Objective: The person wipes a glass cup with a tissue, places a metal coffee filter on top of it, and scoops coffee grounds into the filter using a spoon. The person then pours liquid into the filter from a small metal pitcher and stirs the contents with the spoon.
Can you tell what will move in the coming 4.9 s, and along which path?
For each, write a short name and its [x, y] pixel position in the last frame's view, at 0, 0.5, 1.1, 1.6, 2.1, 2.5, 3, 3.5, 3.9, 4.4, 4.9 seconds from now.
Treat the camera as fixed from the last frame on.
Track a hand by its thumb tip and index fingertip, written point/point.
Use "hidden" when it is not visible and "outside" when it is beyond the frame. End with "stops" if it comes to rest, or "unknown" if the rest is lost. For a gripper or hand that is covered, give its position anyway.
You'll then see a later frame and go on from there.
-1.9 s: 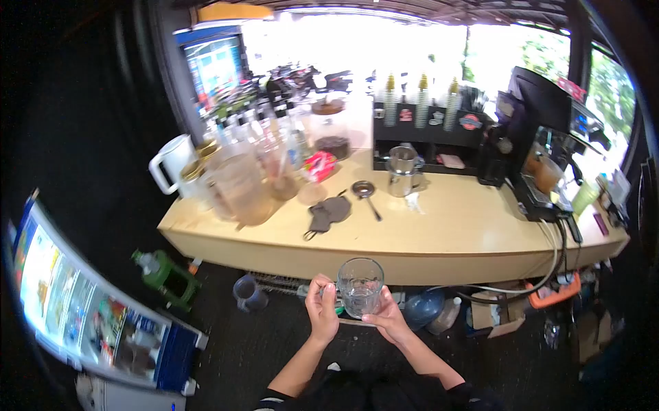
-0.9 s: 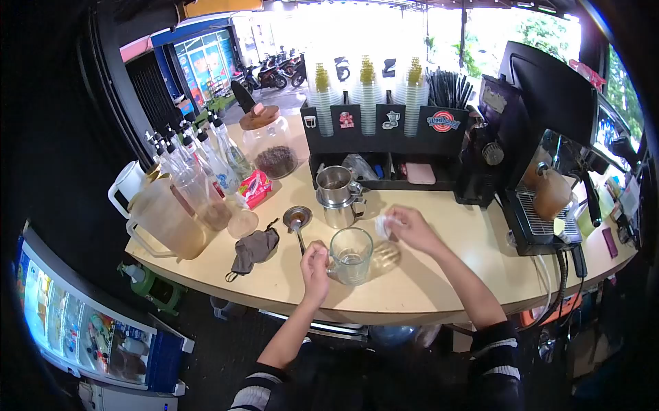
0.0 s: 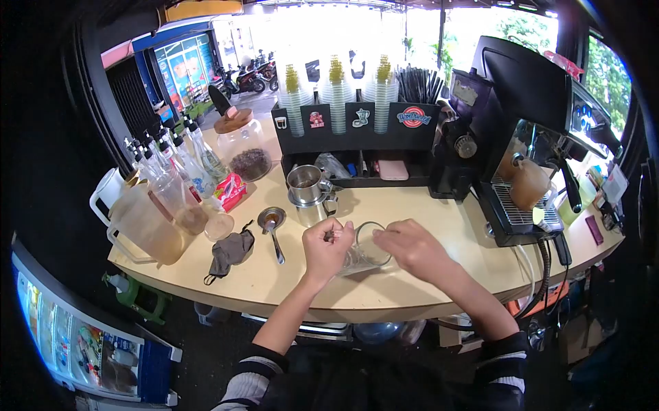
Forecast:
clear glass mug: [366, 250] [363, 252] [365, 258] [358, 247] [360, 262] [360, 262] [373, 271] [367, 247] [371, 254] [358, 251] [357, 259]
crumpled white tissue: [374, 244] [376, 253] [370, 227] [376, 246] [383, 266] [362, 238] [376, 254] [359, 256] [362, 253] [365, 251] [371, 246]
left hand: [350, 224]/[337, 243] [350, 227]/[340, 244] [358, 221]/[352, 234] [337, 212]/[339, 231] [342, 225]/[338, 246] [327, 223]/[335, 246] [350, 228]/[352, 252] [339, 223]/[342, 246] [358, 233]/[349, 250] [341, 232]/[335, 249] [335, 233]/[334, 255]
right hand: [393, 247]/[379, 240] [382, 255]/[366, 246] [382, 244]/[367, 239] [400, 260]/[392, 254] [383, 268]/[376, 266] [374, 233]/[356, 223] [372, 248]/[363, 244] [376, 262]/[371, 256] [383, 260]/[382, 260] [363, 254]/[358, 240] [369, 245]/[363, 235]

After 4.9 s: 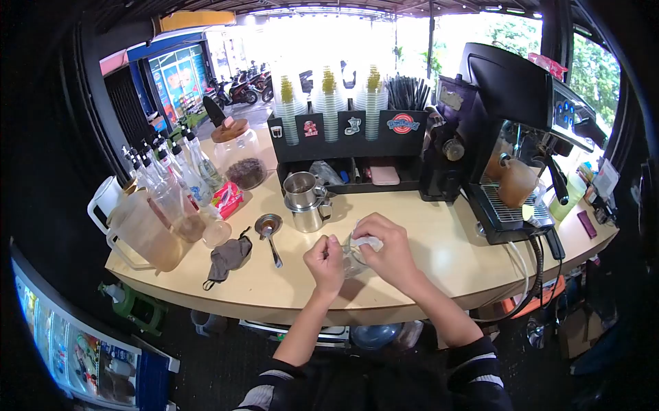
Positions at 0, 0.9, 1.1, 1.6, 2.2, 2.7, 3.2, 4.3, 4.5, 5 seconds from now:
clear glass mug: [352, 259] [346, 256] [344, 242] [348, 238] [346, 241] [346, 241] [346, 241] [346, 241] [346, 241] [347, 251]
crumpled white tissue: [366, 245] [364, 247] [368, 254] [378, 214] stops
metal coffee filter: [301, 190] [301, 190] [301, 190] [301, 190] [301, 190] [301, 190] [304, 183] [345, 222] [346, 224] [352, 206]
left hand: [331, 233]/[330, 255] [305, 222]/[313, 240] [304, 221]/[310, 238] [311, 225]/[318, 242] [319, 209]/[314, 199] [317, 202]/[319, 209] [282, 194]/[287, 195] [312, 224]/[319, 222] [312, 228]/[320, 223] [339, 258]/[326, 238]
right hand: [364, 243]/[357, 234] [362, 247]/[354, 241] [368, 255]/[366, 249] [380, 229]/[378, 223] [378, 238]/[377, 226] [381, 238]/[383, 225] [380, 241]/[380, 227] [380, 239]/[383, 226] [381, 234]/[387, 219] [355, 263]/[361, 237]

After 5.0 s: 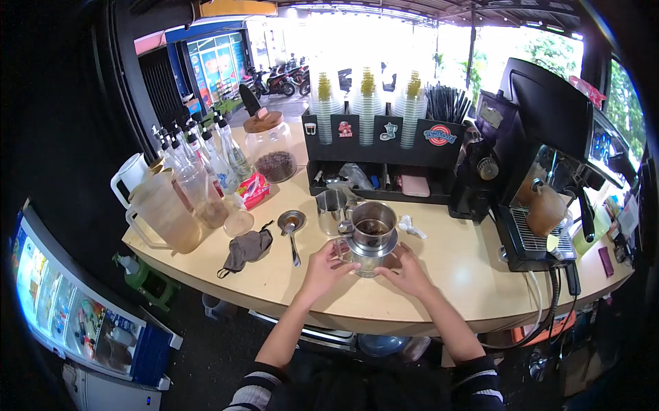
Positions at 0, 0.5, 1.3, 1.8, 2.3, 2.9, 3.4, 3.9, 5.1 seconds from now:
clear glass mug: [368, 262] [374, 249] [374, 249] [374, 249] [374, 249] [373, 250] stops
small steel pitcher: [332, 212] [332, 208] [283, 251] [384, 259] [445, 235] [419, 171] [397, 159] [387, 156] [400, 156]
left hand: [359, 266]/[348, 243] [333, 216]/[311, 194] [328, 266]/[290, 234] [394, 283]/[359, 241] [372, 245]/[360, 216] [379, 246]/[367, 206] stops
right hand: [374, 273]/[384, 247] [383, 260]/[392, 240] [387, 263]/[390, 250] [402, 273]/[406, 270] [470, 236]/[468, 237] [451, 176]/[458, 182] [424, 170]/[436, 168] [414, 162]/[425, 162] [423, 155]/[434, 154]

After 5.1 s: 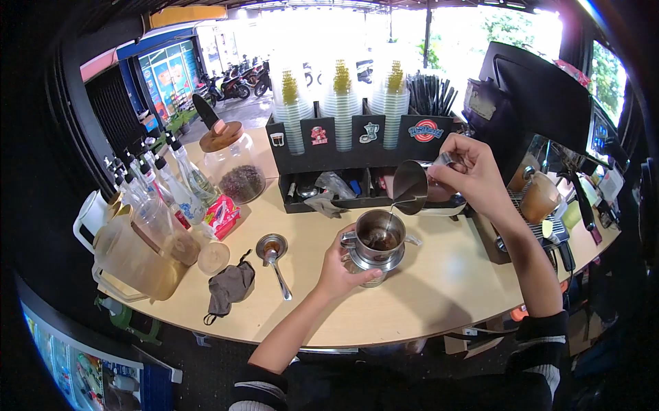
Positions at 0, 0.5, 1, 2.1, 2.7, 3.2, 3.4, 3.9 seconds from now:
small steel pitcher: [424, 188] [410, 188] [413, 187] [404, 187] [404, 192] [407, 206] [419, 208] [431, 196]
left hand: [382, 273]/[357, 226] [382, 273]/[359, 225] [382, 274]/[358, 225] [382, 273]/[359, 225] [382, 273]/[359, 225] [382, 274]/[359, 225] [382, 273]/[358, 225] [348, 236]/[345, 233]
right hand: [430, 168]/[442, 165] [412, 168]/[427, 168] [417, 167]/[431, 167] [405, 168]/[420, 166] [408, 174]/[423, 172] [418, 191]/[434, 187] [428, 192]/[446, 191] [442, 180]/[456, 180]

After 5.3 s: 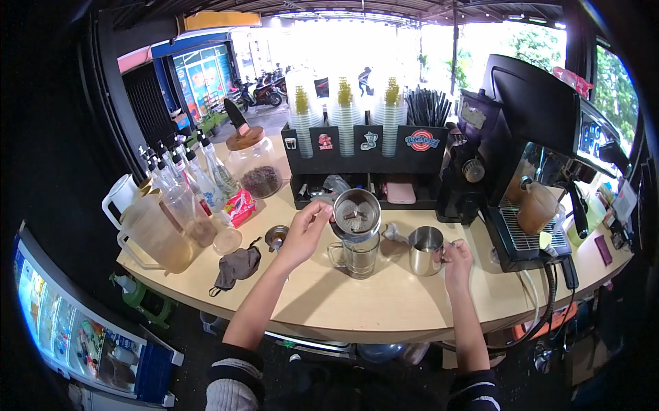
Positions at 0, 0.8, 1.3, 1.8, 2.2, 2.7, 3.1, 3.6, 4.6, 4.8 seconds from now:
small steel pitcher: [425, 250] [411, 179] [388, 172] [386, 173] [392, 177] [397, 174] [395, 172] [394, 172] [397, 181] [422, 208]
right hand: [446, 243]/[454, 248] [426, 163]/[440, 164] [392, 158]/[407, 153] [389, 159]/[404, 155] [396, 160]/[412, 159] [400, 158]/[416, 156] [397, 157]/[414, 155] [395, 156]/[411, 154] [405, 166]/[420, 165] [439, 196]/[448, 197]

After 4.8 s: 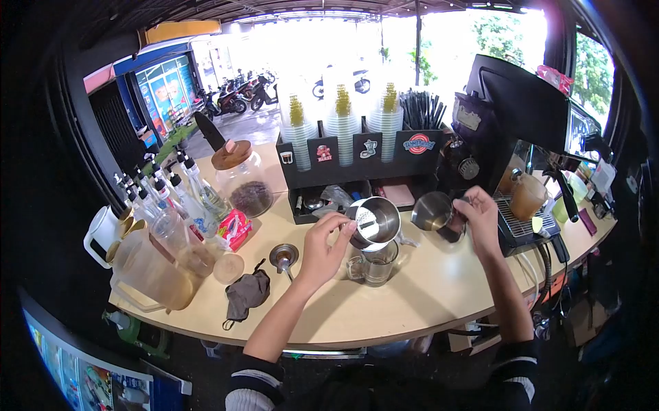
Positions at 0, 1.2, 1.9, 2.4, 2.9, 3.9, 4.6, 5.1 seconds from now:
metal coffee filter: [374, 223] [377, 234] [381, 238] stops
small steel pitcher: [439, 215] [431, 249] [432, 249] [428, 255] stops
clear plastic jar of coffee grounds: [187, 248] [187, 248] [187, 248] [187, 248] [182, 242] [201, 237] [225, 239] [238, 269]
left hand: [352, 224]/[352, 226] [352, 227]/[355, 233] [356, 236]/[353, 231] [272, 282]/[255, 268] [203, 256]/[166, 251] [214, 266]/[183, 245] [237, 267]/[206, 239] [243, 279]/[209, 249]
right hand: [454, 203]/[462, 203] [453, 243]/[455, 248] [455, 244]/[455, 241] [431, 263]/[434, 262] [275, 277]/[280, 255] [278, 272]/[291, 242] [276, 265]/[278, 256] [198, 285]/[196, 279]

